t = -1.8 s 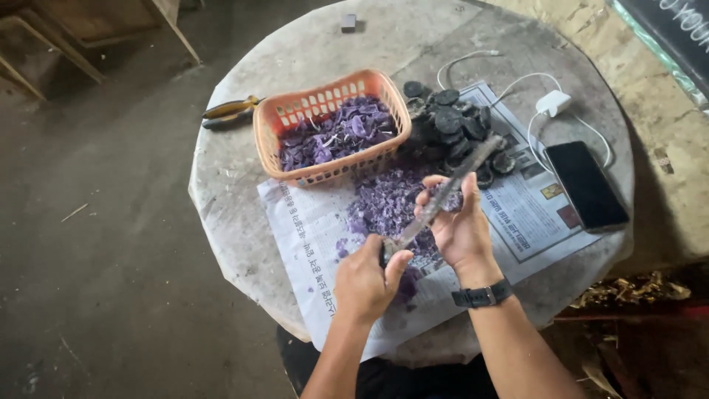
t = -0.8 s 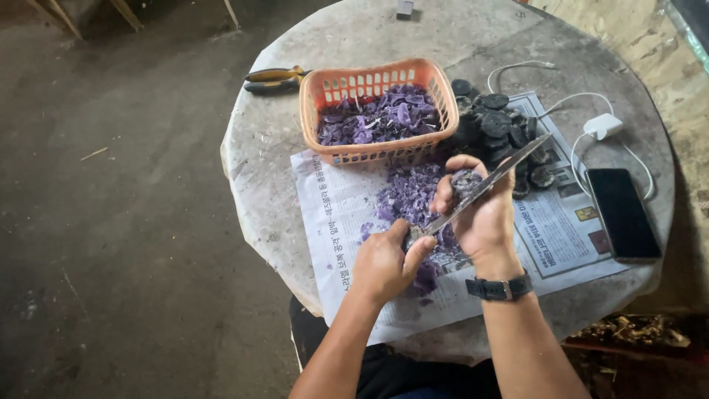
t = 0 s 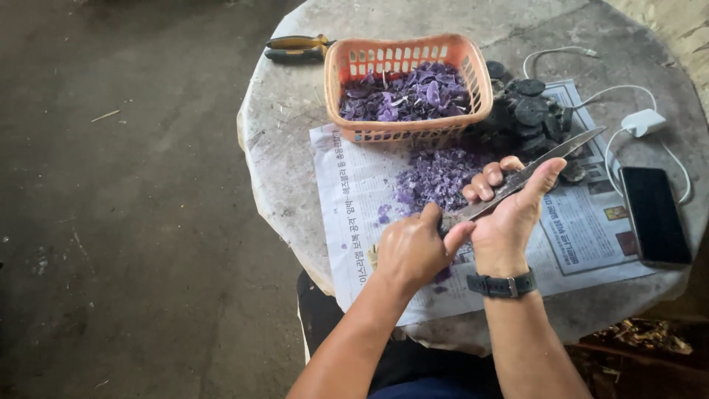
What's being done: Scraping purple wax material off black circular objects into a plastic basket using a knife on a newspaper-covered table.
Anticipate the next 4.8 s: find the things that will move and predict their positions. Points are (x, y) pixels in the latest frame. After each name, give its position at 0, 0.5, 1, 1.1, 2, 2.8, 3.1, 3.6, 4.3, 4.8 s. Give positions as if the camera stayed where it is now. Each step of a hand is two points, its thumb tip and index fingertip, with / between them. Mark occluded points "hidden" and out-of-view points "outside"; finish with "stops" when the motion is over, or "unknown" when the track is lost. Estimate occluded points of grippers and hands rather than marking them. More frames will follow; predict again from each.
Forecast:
long knife with dark wrapped handle: (491, 201) (497, 205) (482, 185) (484, 192) (480, 193) (467, 188) (443, 177) (475, 184) (483, 191) (466, 180)
black disc with purple wax: (506, 182) (511, 187) (492, 174) (490, 175) (499, 177) (514, 176) (497, 185) (495, 192) (496, 201) (500, 194)
left hand: (468, 227)/(435, 225) (478, 236)/(437, 230) (456, 226)/(427, 222) (458, 230)/(428, 225) (453, 224)/(427, 224) (457, 218)/(434, 219) (434, 205)/(424, 214) (455, 220)/(431, 221) (464, 224)/(433, 220) (447, 219)/(426, 220)
right hand: (568, 163)/(506, 166) (571, 172)/(500, 171) (511, 170)/(491, 139) (516, 166)/(485, 143) (552, 162)/(492, 161) (547, 147)/(500, 144) (465, 187)/(493, 147) (473, 195)/(473, 175) (489, 200)/(480, 175) (498, 198)/(493, 172)

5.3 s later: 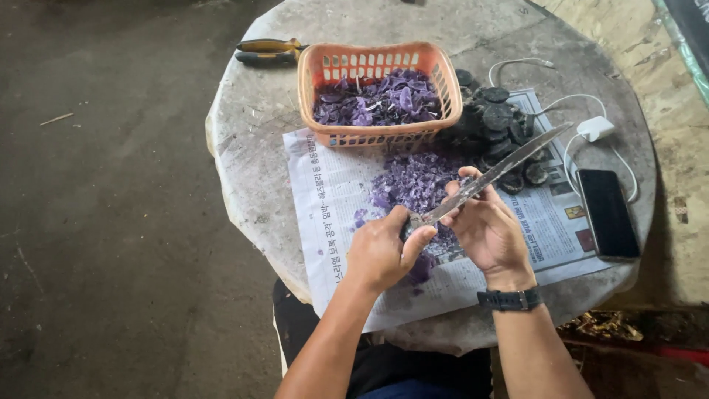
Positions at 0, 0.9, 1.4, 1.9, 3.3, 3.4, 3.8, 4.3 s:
long knife with dark wrapped handle: (468, 192) (452, 191) (461, 192) (475, 197) (457, 198) (477, 203) (469, 201) (481, 206)
black disc with purple wax: (471, 190) (463, 198) (466, 210) (464, 202) (466, 201) (465, 198) (467, 203) (468, 196)
left hand: (430, 232)/(407, 229) (425, 228)/(407, 227) (434, 227)/(406, 227) (439, 230)/(411, 229) (433, 229)/(409, 227) (438, 239)/(413, 231) (436, 235)/(409, 232) (439, 243)/(413, 231)
right hand: (467, 205)/(463, 172) (457, 207)/(450, 172) (459, 208)/(442, 185) (460, 210)/(448, 185) (463, 207)/(450, 179) (467, 209)/(452, 174) (471, 218)/(457, 174) (472, 217)/(460, 173)

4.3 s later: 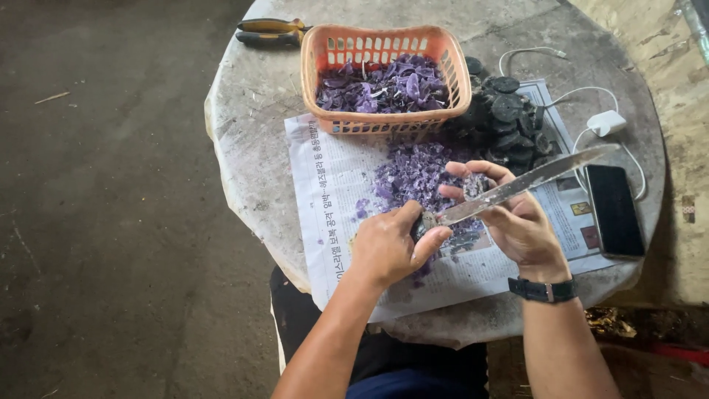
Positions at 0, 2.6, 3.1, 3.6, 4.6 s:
long knife with dark wrapped handle: (490, 198) (488, 216) (476, 219) (483, 225) (497, 236)
black disc with purple wax: (477, 187) (498, 229) (489, 233) (498, 240) (497, 212)
right hand: (481, 209)/(470, 163) (508, 224)/(508, 197) (501, 226)/(501, 198) (507, 235)/(512, 203) (503, 230)/(490, 197)

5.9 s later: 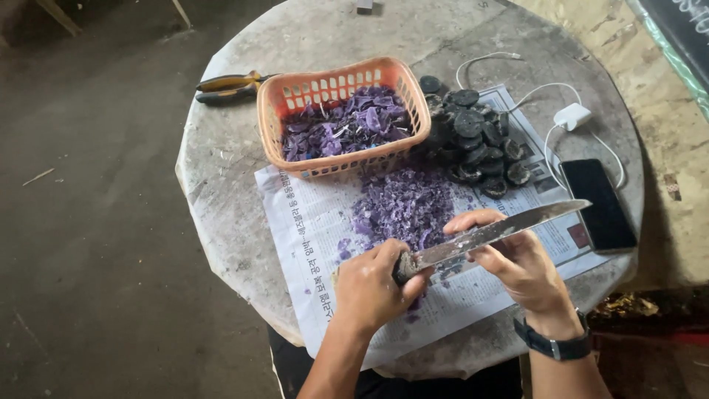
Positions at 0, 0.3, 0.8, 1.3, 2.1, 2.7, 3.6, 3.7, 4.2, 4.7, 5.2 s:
long knife with dark wrapped handle: (465, 242) (465, 241) (463, 236) (464, 243) (473, 256) (456, 227) (464, 240) (464, 239) (457, 231) (461, 235) (445, 216)
black disc with purple wax: (471, 235) (467, 229) (471, 228) (466, 232) (459, 238) (466, 239) (451, 227) (451, 225) (459, 243) (451, 223) (433, 208)
left hand: (426, 270)/(404, 259) (426, 270)/(403, 261) (426, 264)/(402, 254) (425, 272)/(402, 254) (433, 277)/(404, 264) (422, 258)/(399, 250) (421, 274)/(399, 253) (421, 274)/(399, 252) (424, 263)/(397, 251) (423, 266)/(398, 250) (415, 252)/(389, 250)
right hand: (468, 246)/(455, 233) (469, 246)/(453, 228) (470, 242)/(457, 226) (468, 252)/(453, 225) (475, 254)/(453, 219) (465, 254)/(456, 208) (458, 250)/(454, 210) (462, 247)/(454, 212) (466, 239)/(452, 213) (465, 240)/(451, 205) (472, 214)/(425, 207)

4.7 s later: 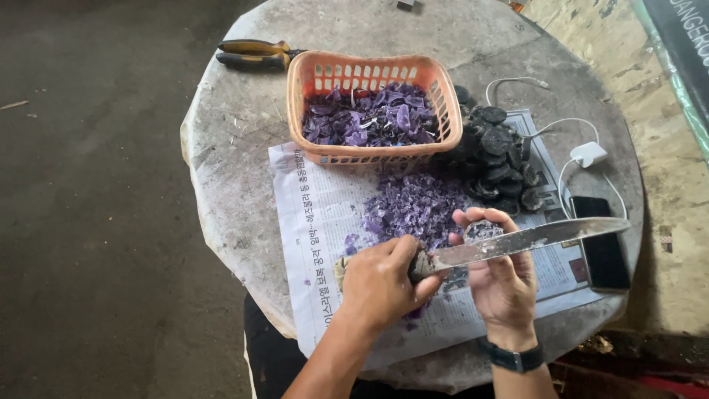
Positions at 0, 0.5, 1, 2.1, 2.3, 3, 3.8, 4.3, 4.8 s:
long knife with dark wrapped handle: (485, 248) (471, 227) (465, 218) (386, 181) (382, 181) (417, 203) (424, 197) (459, 210) (475, 215)
black disc with purple wax: (483, 235) (477, 216) hidden hidden hidden hidden hidden hidden hidden
black disc with purple wax: hidden hidden hidden hidden hidden hidden (469, 151) (480, 189) (495, 201)
left hand: (439, 273)/(416, 253) (434, 257)/(407, 252) (443, 252)/(410, 235) (390, 225)/(378, 222) (385, 223)/(375, 223) (404, 245)/(388, 232) (417, 238)/(398, 227) (436, 251)/(414, 234) (441, 250)/(412, 243)
right hand: (498, 254)/(484, 217) (523, 230)/(464, 214) (513, 202)/(462, 197) (368, 127)/(345, 126) (348, 100)/(345, 98) (347, 116)/(353, 97) (490, 141)/(461, 122) (563, 179)/(477, 168) (561, 188)/(501, 188)

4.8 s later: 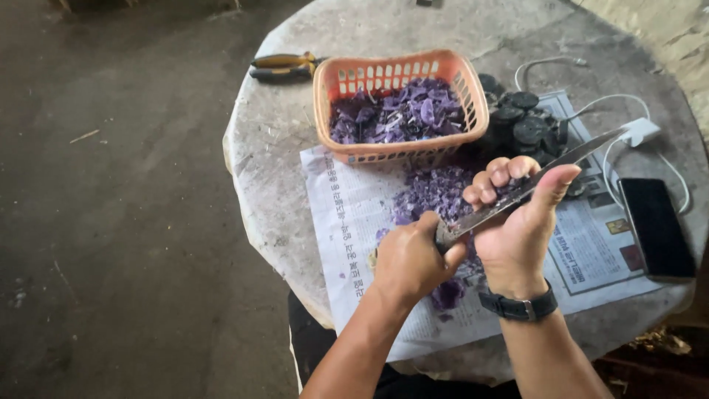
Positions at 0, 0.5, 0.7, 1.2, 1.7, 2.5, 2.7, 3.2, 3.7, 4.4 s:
long knife with dark wrapped handle: (498, 207) (498, 214) (469, 219) (458, 207) (475, 198) (500, 216) (506, 220) (500, 219) (476, 211) (468, 211)
black disc with purple wax: (511, 191) (508, 201) (485, 204) (473, 214) (474, 214) (510, 207) (517, 210) (507, 215) (492, 215) (492, 215)
left hand: (464, 244)/(436, 238) (460, 246)/(430, 241) (446, 245)/(414, 240) (446, 240)/(415, 252) (459, 239)/(419, 236) (471, 254)/(438, 244) (471, 252)/(441, 242) (468, 246)/(437, 235) (464, 247)/(435, 254) (444, 239)/(413, 237)
right hand: (578, 173)/(517, 177) (584, 187)/(521, 185) (554, 186)/(497, 184) (488, 217)/(480, 179) (493, 210)/(478, 187) (568, 192)/(504, 195) (576, 195)/(515, 198) (542, 197)/(514, 197) (493, 206)/(486, 193) (482, 207)/(462, 209)

